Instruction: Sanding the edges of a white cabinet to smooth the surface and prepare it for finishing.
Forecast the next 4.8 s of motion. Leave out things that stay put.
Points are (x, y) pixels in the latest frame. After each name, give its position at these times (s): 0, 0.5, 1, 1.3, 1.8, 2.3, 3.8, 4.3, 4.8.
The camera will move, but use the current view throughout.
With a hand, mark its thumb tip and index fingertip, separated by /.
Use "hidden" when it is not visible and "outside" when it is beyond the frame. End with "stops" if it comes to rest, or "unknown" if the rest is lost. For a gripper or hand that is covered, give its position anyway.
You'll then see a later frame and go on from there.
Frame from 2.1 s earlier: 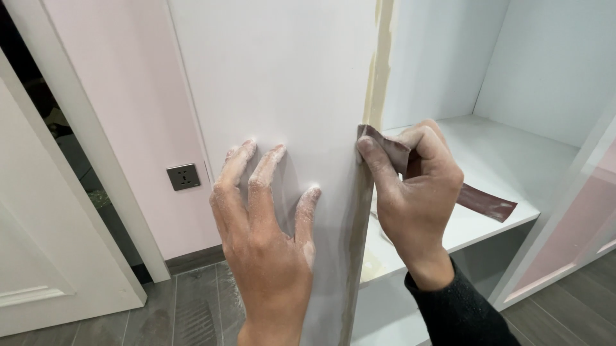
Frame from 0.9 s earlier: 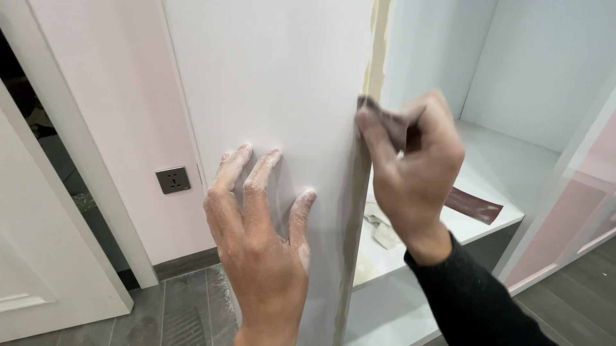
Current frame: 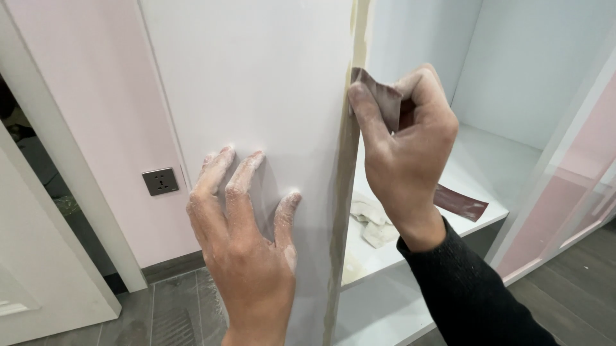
folded dusty sandpaper: (381, 95) (364, 174) (369, 159) (361, 200) (360, 201) (364, 155) (362, 181) (358, 213) (358, 214)
right hand: (360, 85)/(398, 122) (345, 161)/(374, 194) (350, 147)/(381, 180) (344, 190)/(362, 218) (345, 188)/(364, 217) (346, 140)/(374, 178) (345, 165)/(370, 202) (344, 201)/(358, 229) (342, 200)/(363, 230)

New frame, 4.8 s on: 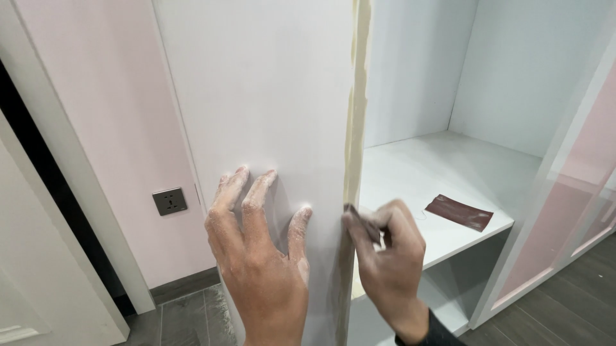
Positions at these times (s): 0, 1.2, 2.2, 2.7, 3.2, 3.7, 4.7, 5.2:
folded dusty sandpaper: (366, 226) (362, 228) (376, 100) (371, 105) (370, 162) (364, 215) (375, 117) (379, 107)
left hand: (302, 204)/(270, 176) (301, 204)/(271, 176) (302, 204)/(274, 201) (301, 207)/(276, 205) stops
right hand: (350, 214)/(371, 242) (345, 218)/(366, 246) (356, 87)/(389, 127) (350, 92)/(383, 133) (352, 151)/(379, 187) (348, 204)/(364, 232) (357, 105)/(390, 146) (359, 92)/(393, 133)

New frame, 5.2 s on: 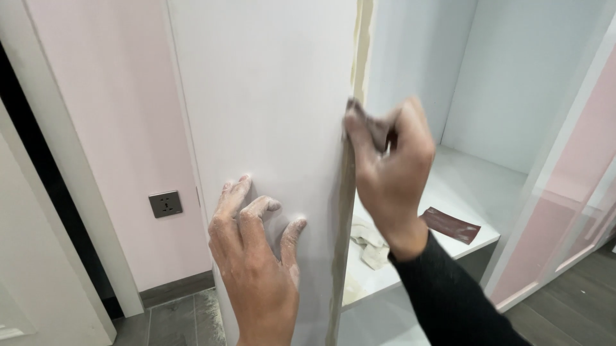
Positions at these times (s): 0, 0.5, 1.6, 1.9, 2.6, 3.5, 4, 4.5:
folded dusty sandpaper: (372, 125) (363, 209) (500, 173) (461, 177) (432, 176) (410, 183) (413, 184) (405, 185)
left hand: (297, 217)/(277, 209) (298, 214)/(275, 206) (362, 251)/(342, 200) (355, 255)/(354, 200) (338, 287)/(351, 233) unknown
right hand: (355, 110)/(384, 150) (349, 199)/(370, 229) (494, 155)/(501, 166) (450, 163)/(461, 183) (420, 165)/(429, 183) (399, 173)/(411, 193) (401, 174)/(410, 194) (395, 177)/(400, 194)

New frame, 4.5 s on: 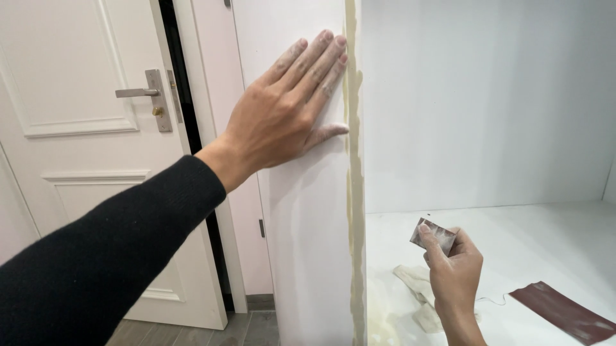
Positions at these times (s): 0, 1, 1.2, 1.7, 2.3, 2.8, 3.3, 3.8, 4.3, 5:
folded dusty sandpaper: (436, 237) (422, 233) (413, 229) (410, 239) (343, 252) (327, 251) (350, 254) (371, 174) (356, 71) (353, 85)
left hand: (354, 133)/(347, 55) (356, 156)/(344, 83) (360, 141)/(347, 68) (348, 246)/(343, 215) (331, 269)/(331, 242) (317, 255)/(316, 239) (339, 256)/(328, 234) (357, 251)/(337, 218) (348, 246)/(330, 206) (350, 253)/(328, 207)
right hand: (424, 227)/(431, 246) (410, 225)/(414, 245) (403, 224)/(402, 231) (410, 236)/(396, 222) (355, 246)/(352, 235) (337, 254)/(347, 257) (344, 267)/(342, 252) (359, 171)/(356, 172) (334, 65)/(342, 66) (334, 75)/(346, 80)

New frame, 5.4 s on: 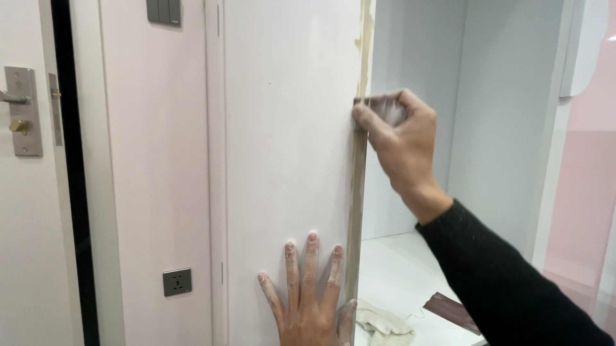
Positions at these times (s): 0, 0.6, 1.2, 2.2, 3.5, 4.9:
folded dusty sandpaper: (381, 111) (378, 143) (382, 104) (383, 87) (377, 164) (380, 148)
left hand: (356, 296)/(339, 249) (358, 298)/(339, 248) (365, 303)/(341, 253) (359, 312)/(342, 253) (355, 308)/(341, 253) (355, 305)/(341, 252)
right hand: (354, 110)/(367, 111) (352, 131)/(370, 138) (358, 102)/(373, 109) (357, 90)/(380, 99) (357, 146)/(383, 160) (356, 137)/(379, 150)

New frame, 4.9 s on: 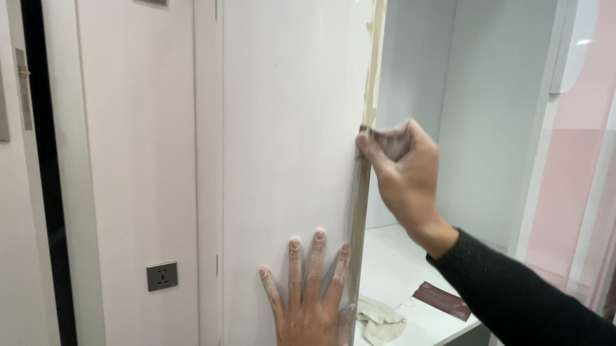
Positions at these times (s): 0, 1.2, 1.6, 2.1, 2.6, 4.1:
folded dusty sandpaper: (387, 142) (388, 129) (390, 105) (385, 144) (391, 138) (389, 117)
right hand: (362, 131)/(385, 144) (362, 125)/(386, 143) (363, 103)/(386, 118) (363, 132)/(386, 148) (366, 131)/(388, 145) (364, 116)/(388, 135)

